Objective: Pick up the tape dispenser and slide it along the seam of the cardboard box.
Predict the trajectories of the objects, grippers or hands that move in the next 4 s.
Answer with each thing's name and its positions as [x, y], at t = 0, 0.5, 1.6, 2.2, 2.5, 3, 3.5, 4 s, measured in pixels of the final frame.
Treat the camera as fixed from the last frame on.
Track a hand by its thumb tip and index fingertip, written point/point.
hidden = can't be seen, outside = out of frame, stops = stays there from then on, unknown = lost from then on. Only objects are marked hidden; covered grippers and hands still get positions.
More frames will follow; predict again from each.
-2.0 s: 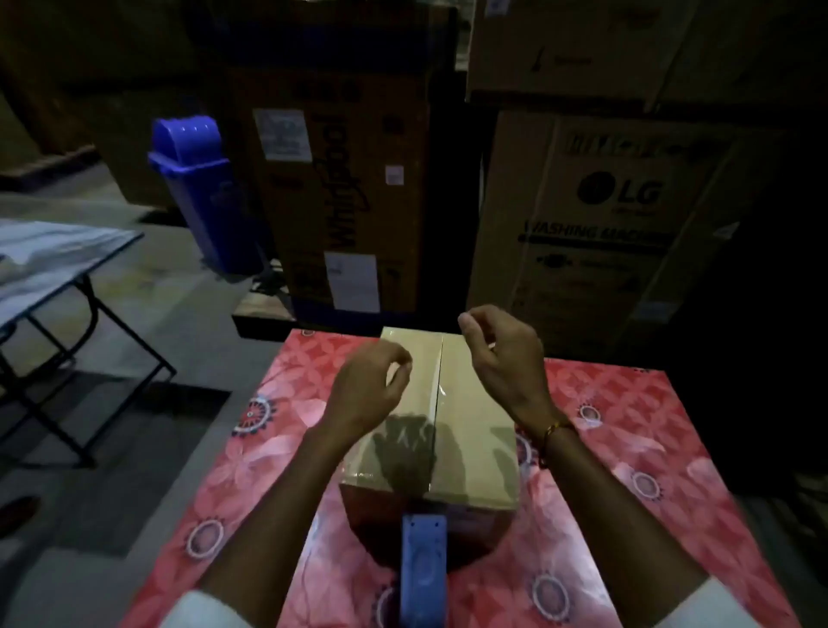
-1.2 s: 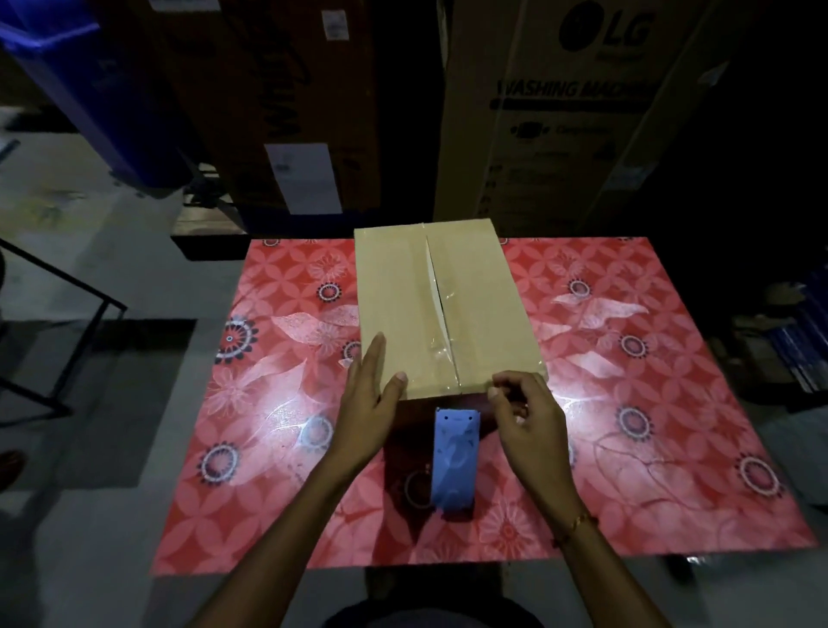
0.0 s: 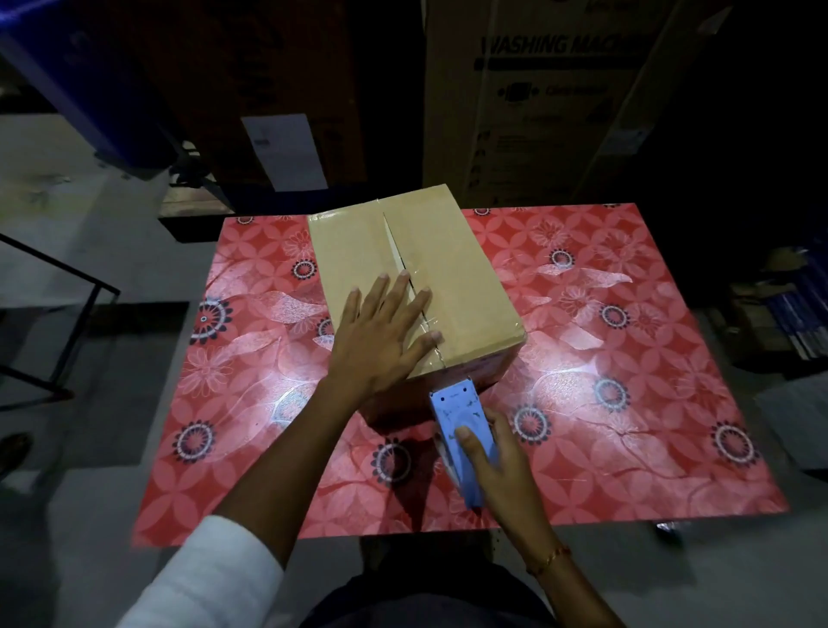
blue tape dispenser with tape roll: [463, 443] [467, 451] [466, 452] [472, 448] [478, 467] [529, 458] [542, 438] [542, 427]
left hand: [435, 331]/[424, 285] [434, 330]/[424, 285] [441, 349]/[435, 297] [445, 382]/[446, 322] [444, 407]/[446, 322] [425, 405]/[424, 317] [400, 389]/[415, 312] [389, 375]/[403, 299]
right hand: [462, 432]/[464, 414] [467, 443]/[465, 419] [466, 434]/[461, 421] [460, 407]/[471, 440] [464, 424]/[491, 457] [545, 417]/[524, 425] [553, 410]/[549, 425] [546, 391]/[540, 416]

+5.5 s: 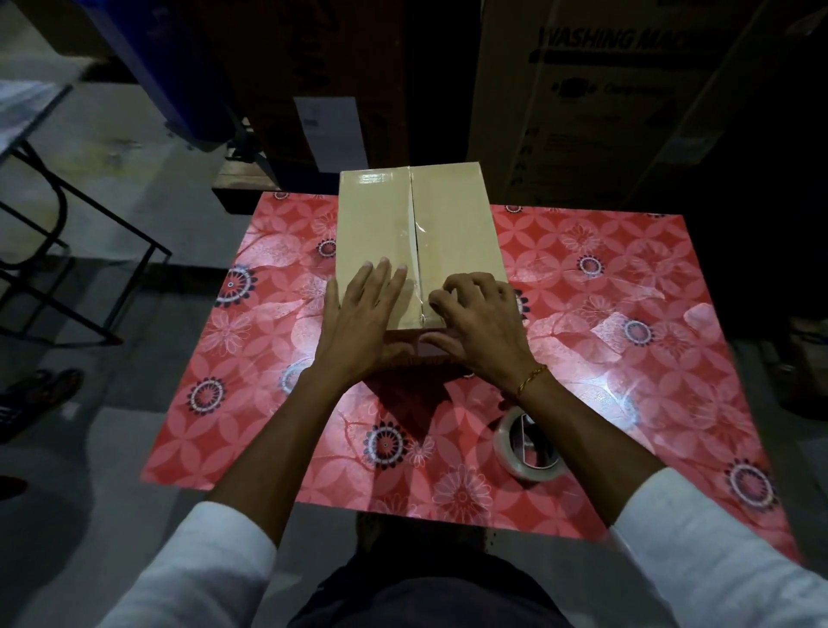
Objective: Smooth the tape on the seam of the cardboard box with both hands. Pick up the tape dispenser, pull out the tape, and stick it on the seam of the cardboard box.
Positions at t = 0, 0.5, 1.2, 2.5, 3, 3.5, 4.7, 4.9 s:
cardboard box: [420, 259] [420, 259] [419, 257] [426, 244] [426, 244] [426, 244] [435, 280] [444, 295]
blue tape dispenser with tape roll: [532, 440] [532, 440] [532, 440] [532, 440] [538, 434] [524, 395] [487, 322] [490, 356]
left hand: [415, 343]/[399, 268] [407, 344]/[411, 282] [411, 339]/[396, 274] [486, 394]/[489, 397] [509, 387]/[518, 389] [511, 341]/[525, 353] [396, 298]/[360, 262] [404, 323]/[369, 282]
right hand: [423, 336]/[440, 303] [434, 346]/[442, 299] [430, 332]/[442, 298] [565, 394]/[563, 377] [541, 417]/[536, 395] [542, 383]/[526, 362] [503, 306]/[487, 289] [502, 335]/[487, 315]

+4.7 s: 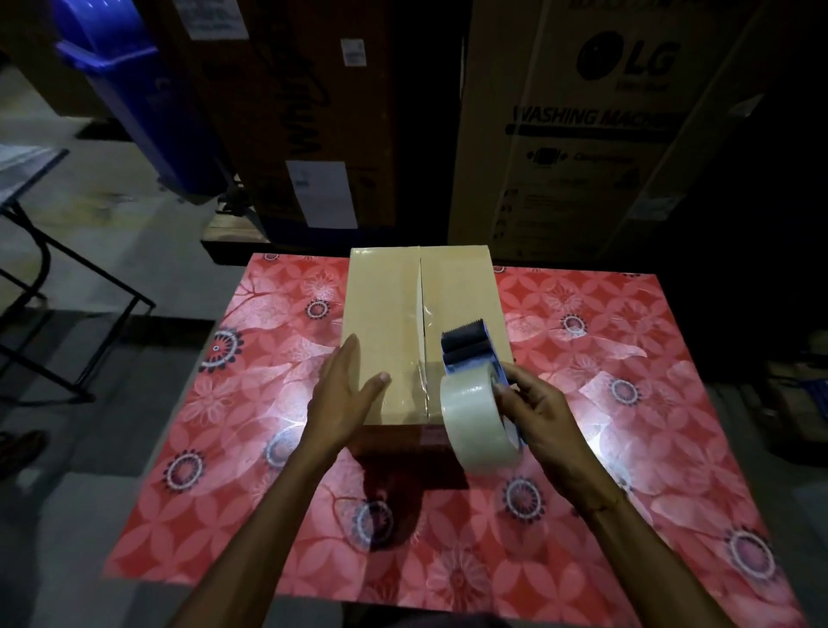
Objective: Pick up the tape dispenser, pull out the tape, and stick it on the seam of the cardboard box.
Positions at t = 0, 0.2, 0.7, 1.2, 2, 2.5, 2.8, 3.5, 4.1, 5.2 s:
cardboard box: [424, 350] [435, 366] [453, 381] stops
blue tape dispenser with tape roll: [479, 399] [483, 435] [446, 412] [449, 406] [467, 404] [466, 406] [447, 406] [460, 401] [460, 403] [466, 397]
left hand: [386, 369]/[350, 332] [395, 398]/[359, 353] [404, 421]/[380, 378] [435, 352]/[454, 353] [454, 347]/[449, 328] [459, 351]/[456, 334] [447, 353]/[465, 356] [473, 365]/[469, 332] [453, 329]/[460, 334] [459, 330]/[463, 333]
right hand: [493, 383]/[476, 363] [494, 413]/[478, 392] [458, 388]/[445, 372] [466, 390]/[454, 370] [454, 334]/[450, 336] [448, 327]/[451, 332] [448, 319]/[449, 324] [465, 300]/[461, 308] [464, 305]/[469, 310] [483, 322]/[477, 322]

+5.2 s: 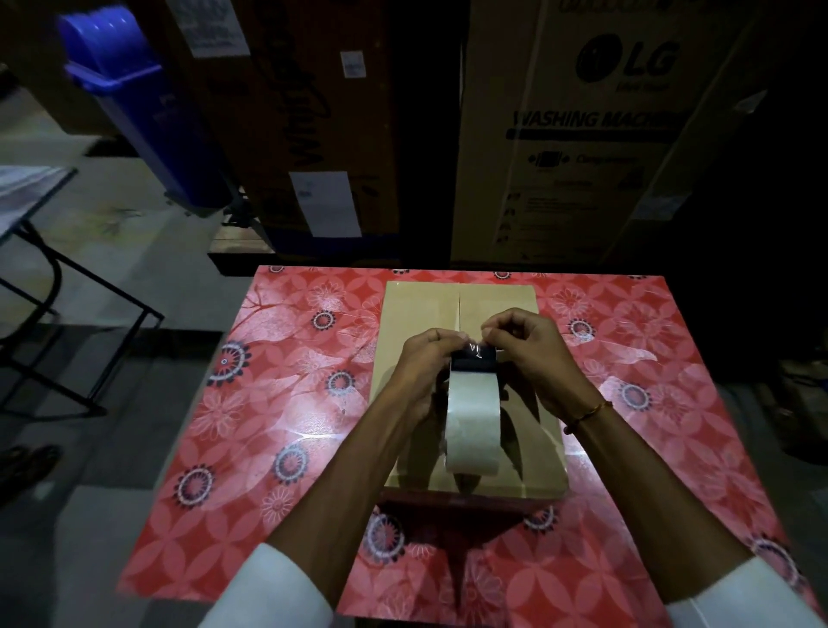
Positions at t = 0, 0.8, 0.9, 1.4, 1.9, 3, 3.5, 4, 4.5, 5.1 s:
left hand: [465, 340]/[469, 344] [464, 357]/[471, 345] [460, 350]/[462, 343] [459, 336]/[463, 336] [458, 337]/[461, 338] [456, 330]/[461, 334] [459, 333]/[462, 335] [451, 315]/[468, 336] [460, 328]/[465, 342] [473, 337]/[472, 345]
right hand: [489, 332]/[483, 332] [489, 332]/[485, 334] [492, 333]/[488, 335] [490, 336]/[489, 332] [496, 343]/[487, 330] [470, 331]/[476, 343] [475, 331]/[477, 341] [471, 327]/[473, 337] [488, 305]/[474, 328] [482, 327]/[476, 337]

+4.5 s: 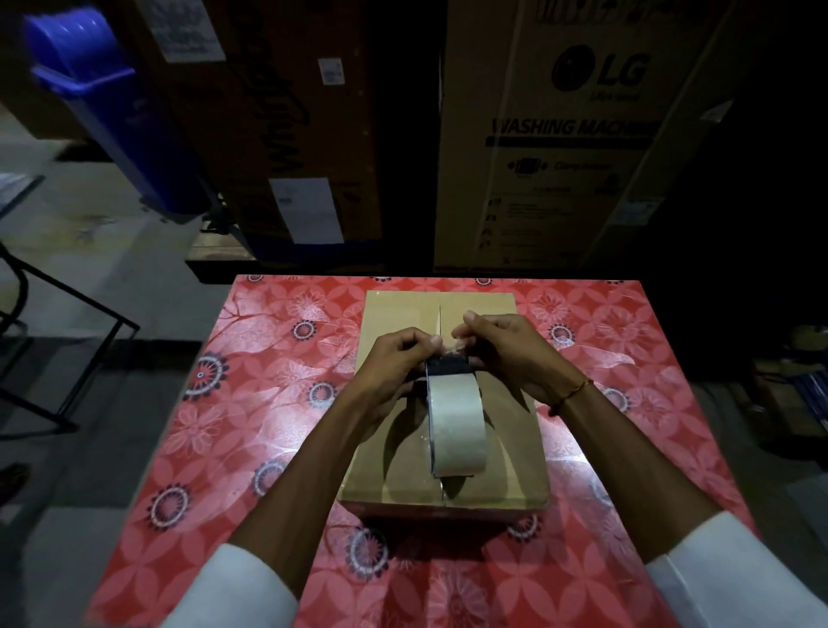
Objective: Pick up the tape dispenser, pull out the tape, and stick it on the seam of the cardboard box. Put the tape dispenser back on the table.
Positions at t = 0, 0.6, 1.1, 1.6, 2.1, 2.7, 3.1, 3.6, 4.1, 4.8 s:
blue tape dispenser with tape roll: [455, 413] [459, 412] [461, 409] [459, 409] [456, 403] [476, 405] [509, 433] [620, 435] [645, 473] [635, 487]
left hand: [440, 339]/[445, 353] [453, 347]/[452, 355] [439, 339]/[451, 350] [445, 340]/[447, 346] [425, 334]/[433, 336] [438, 323]/[447, 327] [447, 306]/[452, 311] [602, 339]/[615, 364] [629, 416]/[641, 424] [613, 427]/[623, 424]
right hand: [467, 315]/[454, 337] [462, 337]/[456, 347] [460, 338]/[455, 351] [467, 329]/[452, 337] [469, 366]/[448, 365] [486, 370]/[462, 364] [517, 398]/[496, 383] [628, 408]/[610, 386] [656, 448]/[643, 429] [658, 458]/[658, 445]

